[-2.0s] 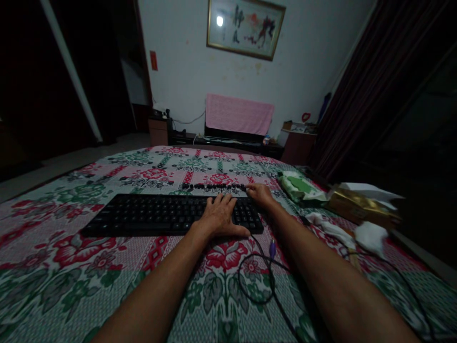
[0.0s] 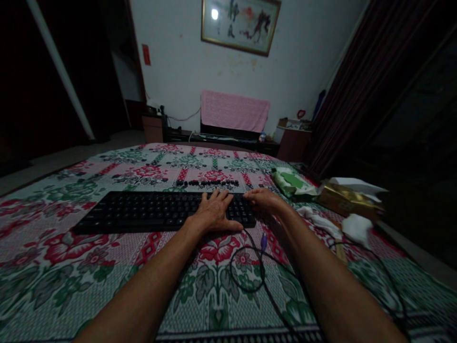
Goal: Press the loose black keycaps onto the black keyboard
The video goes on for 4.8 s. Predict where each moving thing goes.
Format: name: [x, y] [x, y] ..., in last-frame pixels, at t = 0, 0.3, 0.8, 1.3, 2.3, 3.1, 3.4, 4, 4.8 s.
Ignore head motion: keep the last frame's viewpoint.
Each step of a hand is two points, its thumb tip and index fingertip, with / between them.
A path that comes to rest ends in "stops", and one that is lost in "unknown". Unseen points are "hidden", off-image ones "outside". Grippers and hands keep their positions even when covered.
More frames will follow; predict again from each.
left hand: [243, 230]/[236, 197] [246, 231]/[241, 201] [245, 230]/[240, 201] [245, 230]/[240, 201] [245, 230]/[240, 201] [245, 230]/[240, 202] [244, 230]/[240, 198] [229, 229]/[218, 201] [203, 229]/[195, 203]
right hand: [244, 198]/[245, 199] [244, 197]/[244, 199] [243, 197]/[245, 199] [243, 197]/[245, 199] [244, 198]/[244, 198] [245, 196]/[246, 199] [247, 192]/[244, 196] [252, 196]/[245, 201] [252, 207]/[244, 205]

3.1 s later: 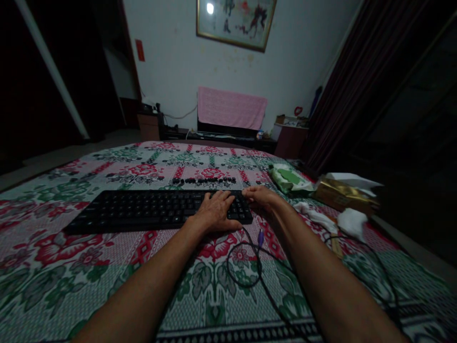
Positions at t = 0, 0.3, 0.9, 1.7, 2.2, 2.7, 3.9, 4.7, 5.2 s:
black keyboard: [166, 209] [166, 209] [166, 209] [166, 209] [166, 209] [166, 209] [196, 201] stops
left hand: [242, 226]/[237, 199] [241, 227]/[236, 195] [225, 226]/[215, 198] [200, 226]/[192, 201] [199, 226]/[193, 201] [124, 198]/[107, 193] [139, 201]/[138, 193] [144, 203]/[148, 195] [141, 203]/[146, 194]
right hand: [242, 193]/[243, 195] [244, 189]/[241, 193] [248, 192]/[242, 198] [249, 204]/[241, 202] [249, 202]/[244, 201] [247, 202]/[244, 201] [262, 198]/[263, 190] stops

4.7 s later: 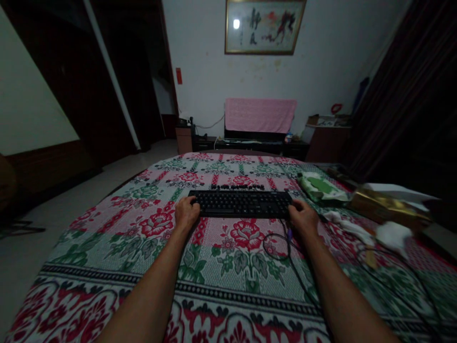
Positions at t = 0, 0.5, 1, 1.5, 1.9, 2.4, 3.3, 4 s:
left hand: [195, 203]/[196, 198] [193, 203]/[195, 197] [216, 201]/[217, 193] [237, 202]/[235, 198] [237, 202]/[236, 197] [247, 203]/[253, 198] [251, 201]/[243, 193] [251, 203]/[244, 197]
right hand: [291, 206]/[291, 201] [291, 206]/[290, 201] [292, 207]/[291, 201] [295, 201]/[291, 197] [268, 187]/[264, 183] [264, 188]/[262, 187] [267, 191]/[265, 190] [270, 195]/[266, 192]

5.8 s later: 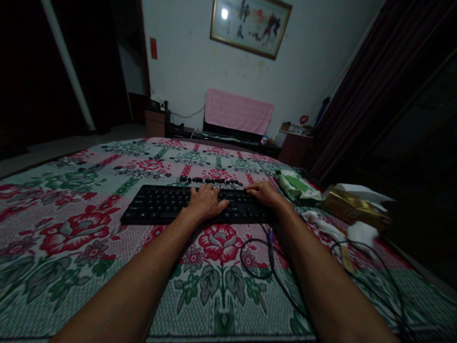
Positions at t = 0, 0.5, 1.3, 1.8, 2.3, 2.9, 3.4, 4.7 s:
small black keycap: [245, 191] [244, 191] [244, 190] [244, 189] [230, 189] [227, 189] [224, 187] [246, 189]
left hand: [228, 201]/[219, 193] [228, 201]/[219, 194] [228, 201]/[220, 193] [228, 201]/[221, 191] [228, 193]/[229, 192] [224, 191]/[225, 192] [222, 188]/[222, 189] [223, 194]/[226, 195]
right hand: [249, 191]/[244, 190] [249, 191]/[244, 194] [250, 192]/[243, 190] [247, 193]/[243, 190] [234, 191]/[230, 189] [230, 194]/[225, 188] [227, 191]/[224, 187] [250, 191]/[245, 190]

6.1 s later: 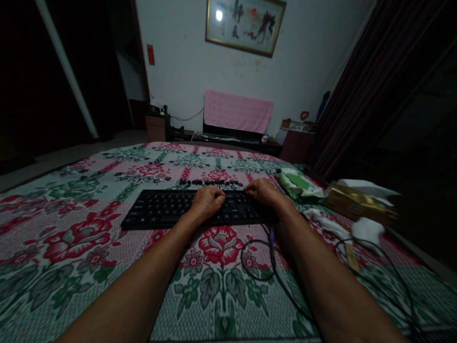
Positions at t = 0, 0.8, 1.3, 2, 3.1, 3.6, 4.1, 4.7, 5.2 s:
left hand: [222, 196]/[225, 197] [222, 196]/[225, 197] [222, 197]/[225, 197] [222, 197]/[225, 197] [223, 197]/[225, 198] [224, 198]/[225, 198] [224, 199]/[225, 198] [238, 226]/[233, 197] [228, 233]/[233, 203]

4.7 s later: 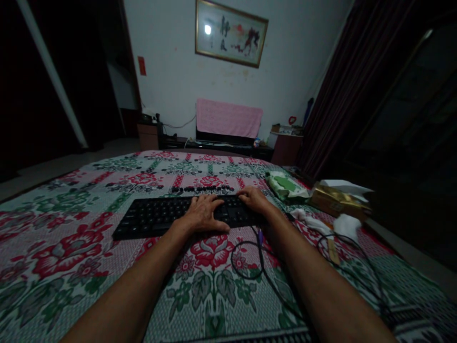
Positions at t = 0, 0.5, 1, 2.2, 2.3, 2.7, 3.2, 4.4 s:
small black keycap: [239, 194] [235, 198] [236, 200] [221, 196] [221, 197] [221, 197] [221, 197] [235, 201]
left hand: [228, 229]/[224, 202] [219, 237]/[224, 207] [222, 221]/[220, 208] [220, 197]/[221, 199] [220, 196]/[221, 199] [220, 196]/[222, 199] [221, 196]/[222, 199] [221, 203]/[230, 201]
right hand: [241, 196]/[237, 195] [238, 201]/[235, 201] [240, 202]/[235, 202] [226, 199]/[220, 194] [226, 199]/[220, 195] [226, 200]/[221, 196] [226, 200]/[221, 197] [238, 202]/[235, 200]

